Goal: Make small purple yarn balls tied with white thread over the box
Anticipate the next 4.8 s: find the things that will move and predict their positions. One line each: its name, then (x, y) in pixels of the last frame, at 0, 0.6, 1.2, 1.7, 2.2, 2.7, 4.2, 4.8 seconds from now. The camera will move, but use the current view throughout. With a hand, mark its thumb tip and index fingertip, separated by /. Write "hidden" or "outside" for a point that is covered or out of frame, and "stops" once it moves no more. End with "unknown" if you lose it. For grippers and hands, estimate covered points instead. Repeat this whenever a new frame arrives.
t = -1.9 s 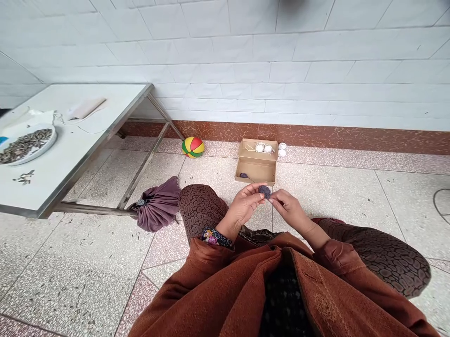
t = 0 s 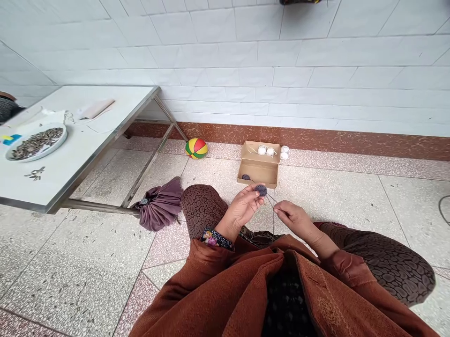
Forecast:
small purple yarn ball: (261, 190) (274, 203) (269, 194) (270, 196) (274, 205) (272, 201) (257, 191) (275, 204)
left hand: (262, 194)/(263, 186) (272, 205)/(274, 184) (269, 198)/(268, 191) (271, 200)/(269, 192) (278, 210)/(276, 202) (271, 203)/(276, 194) (257, 194)/(256, 188) (275, 211)/(275, 194)
right hand: (275, 210)/(274, 215) (275, 195)/(275, 199) (273, 203)/(270, 207) (277, 203)/(272, 204) (274, 195)/(276, 197) (276, 200)/(274, 204) (279, 215)/(276, 217) (275, 195)/(275, 201)

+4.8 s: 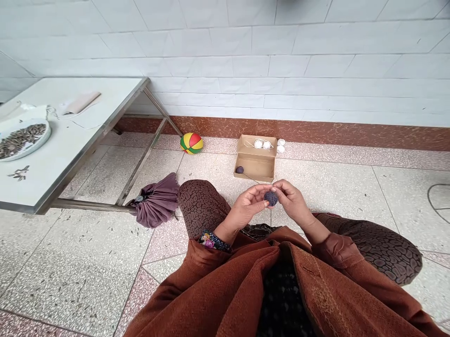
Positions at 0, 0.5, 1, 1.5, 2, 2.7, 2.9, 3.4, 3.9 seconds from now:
small purple yarn ball: (271, 198) (257, 186) (269, 196) (260, 193) (262, 192) (259, 189) (262, 193) (256, 191) (262, 194)
left hand: (271, 204)/(271, 187) (259, 192)/(255, 182) (270, 203)/(263, 184) (261, 199)/(256, 180) (263, 199)/(255, 181) (262, 195)/(258, 184) (266, 201)/(262, 187) (260, 197)/(253, 179) (264, 202)/(261, 183)
right hand: (271, 188)/(272, 194) (261, 213)/(259, 217) (270, 185)/(268, 188) (266, 204)/(264, 206) (265, 207)/(265, 212) (262, 209)/(261, 213) (266, 206)/(263, 208) (263, 210)/(262, 214) (266, 195)/(265, 200)

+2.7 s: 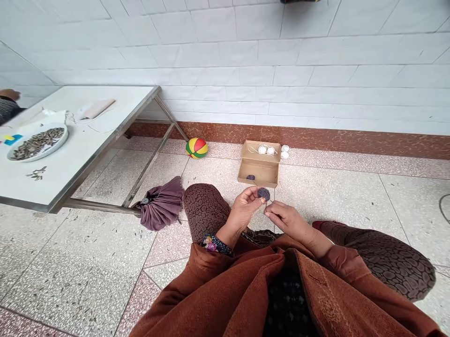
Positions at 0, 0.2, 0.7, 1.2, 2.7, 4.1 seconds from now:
right hand: (266, 214)/(265, 218) (271, 211)/(268, 213) (268, 215)/(267, 220) (271, 201)/(269, 206) (269, 217)/(267, 220) (270, 217)/(269, 220)

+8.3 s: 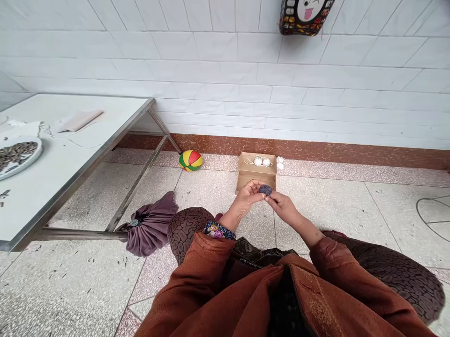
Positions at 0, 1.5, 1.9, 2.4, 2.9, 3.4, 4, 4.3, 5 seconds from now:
small purple yarn ball: (265, 190) (268, 200) (269, 206) (268, 201) (262, 196) (269, 203) (264, 199) (270, 205) (269, 204)
left hand: (267, 196)/(263, 186) (268, 203)/(266, 197) (269, 208)/(268, 203) (267, 204)/(268, 196) (264, 199)/(260, 191) (270, 209)/(267, 198) (267, 206)/(267, 196) (270, 211)/(270, 194) (270, 210)/(269, 198)
right hand: (265, 198)/(265, 203) (268, 190)/(271, 193) (270, 187)/(271, 190) (269, 196)/(268, 198) (265, 211)/(261, 211) (273, 197)/(271, 201) (269, 207)/(265, 208) (273, 195)/(272, 199) (272, 195)/(271, 198)

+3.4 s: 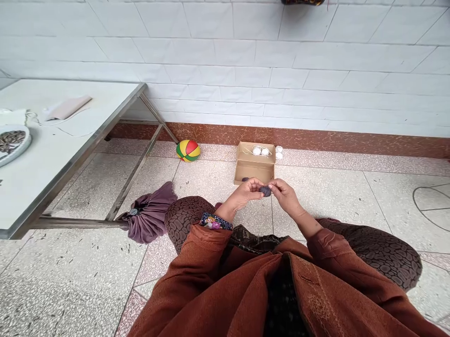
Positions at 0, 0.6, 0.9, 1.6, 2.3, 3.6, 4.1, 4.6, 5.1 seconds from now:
right hand: (269, 185)/(267, 189) (265, 195)/(261, 196) (269, 183)/(268, 187) (268, 183)/(267, 187) (267, 187)/(264, 190) (268, 191)/(266, 195) (270, 184)/(269, 188) (267, 191)/(265, 195) (269, 188)/(266, 190)

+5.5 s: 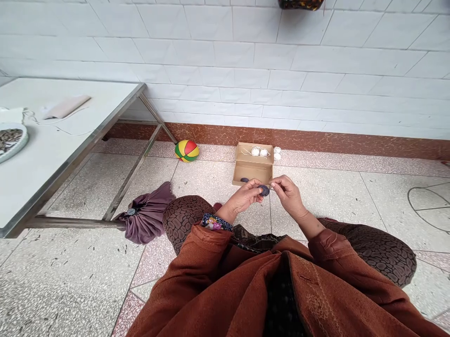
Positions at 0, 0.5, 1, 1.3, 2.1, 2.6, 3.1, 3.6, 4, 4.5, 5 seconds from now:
left hand: (263, 190)/(261, 186) (262, 187)/(258, 183) (266, 194)/(267, 189) (265, 191)/(270, 184) (265, 195)/(267, 187) (261, 190)/(265, 183) (264, 201)/(264, 181) (263, 195)/(262, 185) (265, 202)/(264, 184) (261, 193)/(261, 185) (264, 198)/(263, 188)
right hand: (272, 184)/(270, 187) (263, 194)/(260, 196) (270, 184)/(269, 187) (269, 186)/(270, 189) (270, 188)/(268, 190) (265, 195)/(264, 199) (269, 186)/(266, 188) (262, 200)/(259, 202) (266, 188)/(265, 191) (263, 195)/(263, 200) (265, 191)/(263, 192)

